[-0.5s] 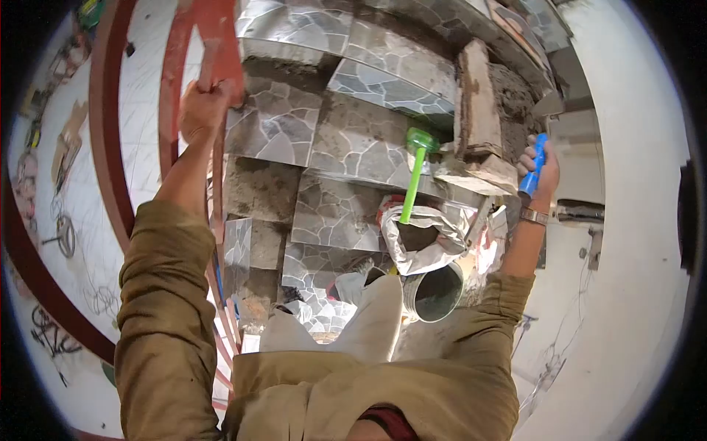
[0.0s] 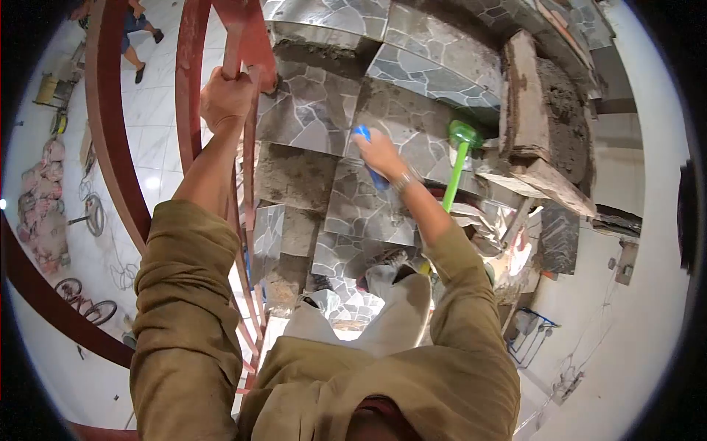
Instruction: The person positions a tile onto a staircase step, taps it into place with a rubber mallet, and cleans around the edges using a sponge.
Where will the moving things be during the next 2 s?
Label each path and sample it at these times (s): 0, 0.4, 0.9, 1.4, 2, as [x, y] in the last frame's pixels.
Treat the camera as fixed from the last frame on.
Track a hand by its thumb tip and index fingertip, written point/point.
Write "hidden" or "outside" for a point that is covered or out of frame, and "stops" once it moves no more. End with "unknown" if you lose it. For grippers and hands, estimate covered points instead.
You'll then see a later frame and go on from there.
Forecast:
blue-handled trowel: [363, 138] [356, 125] [340, 118] [326, 114] [340, 116]
right hand: [358, 135]/[366, 138] [353, 116]/[359, 128] [341, 111]/[335, 119] [331, 106]/[319, 115] [336, 110]/[336, 121]

